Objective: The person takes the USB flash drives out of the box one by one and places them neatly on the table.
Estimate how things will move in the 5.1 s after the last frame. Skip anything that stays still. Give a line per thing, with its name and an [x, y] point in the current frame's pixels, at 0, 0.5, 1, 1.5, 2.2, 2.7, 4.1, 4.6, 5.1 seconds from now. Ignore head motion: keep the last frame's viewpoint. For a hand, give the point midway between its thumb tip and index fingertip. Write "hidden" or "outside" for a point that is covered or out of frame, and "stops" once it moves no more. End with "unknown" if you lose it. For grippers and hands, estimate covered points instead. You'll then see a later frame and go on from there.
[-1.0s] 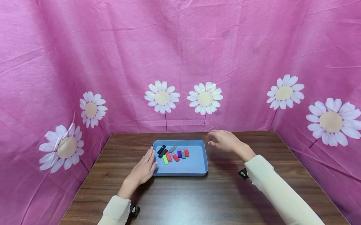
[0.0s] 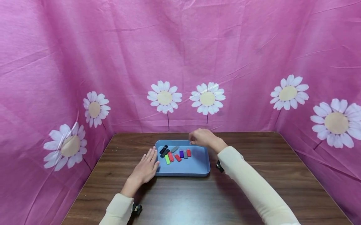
red USB flash drive: [188, 153] [188, 153] [188, 153] [189, 152] [189, 151] [191, 147] [215, 139] [220, 141] [220, 144]
right hand: [194, 144] [190, 147] [190, 154] [191, 155] [191, 154] [194, 151] [218, 141] [224, 143] [224, 145]

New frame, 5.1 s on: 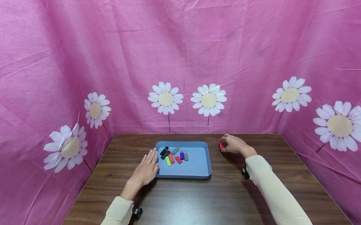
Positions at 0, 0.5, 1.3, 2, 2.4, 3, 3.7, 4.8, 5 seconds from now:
right hand: [225, 147] [224, 148] [224, 148] [219, 143] [206, 141] [187, 141] [179, 146] [178, 155] [178, 156]

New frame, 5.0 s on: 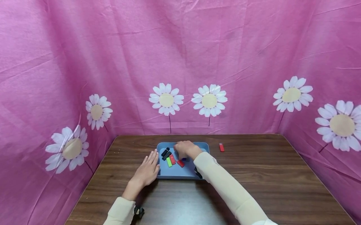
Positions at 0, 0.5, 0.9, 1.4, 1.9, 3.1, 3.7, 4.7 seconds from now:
gray USB flash drive: [177, 152] [178, 152] [179, 149] [182, 148] [188, 143] [217, 136] [229, 137] [232, 142]
right hand: [179, 157] [181, 157] [181, 155] [184, 151] [190, 148] [220, 138] [233, 139] [237, 144]

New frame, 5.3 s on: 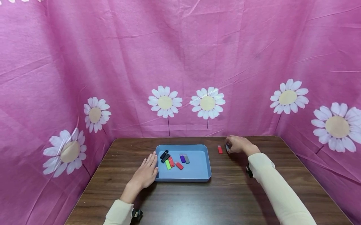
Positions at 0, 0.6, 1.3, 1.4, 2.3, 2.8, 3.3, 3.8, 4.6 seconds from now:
right hand: [232, 149] [231, 151] [232, 151] [232, 150] [211, 144] [192, 151] [179, 160] [178, 167] [179, 168]

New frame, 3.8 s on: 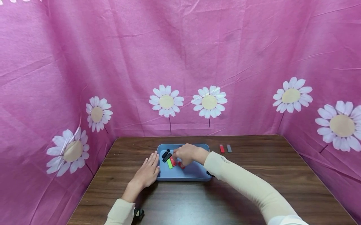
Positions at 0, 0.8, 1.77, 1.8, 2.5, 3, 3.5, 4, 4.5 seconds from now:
red USB flash drive: [180, 164] [180, 164] [182, 160] [182, 160] [188, 155] [198, 148] [211, 142] [221, 139] [231, 138]
right hand: [180, 166] [181, 167] [183, 164] [183, 163] [190, 157] [201, 150] [214, 145] [224, 141] [233, 139]

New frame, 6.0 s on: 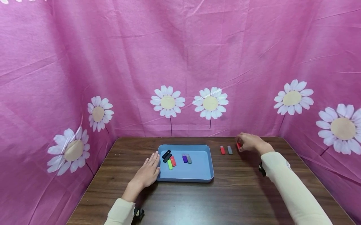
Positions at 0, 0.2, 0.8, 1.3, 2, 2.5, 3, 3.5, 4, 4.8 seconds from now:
right hand: [243, 148] [243, 149] [242, 151] [242, 151] [233, 142] [219, 140] [202, 143] [191, 151] [186, 156] [185, 162]

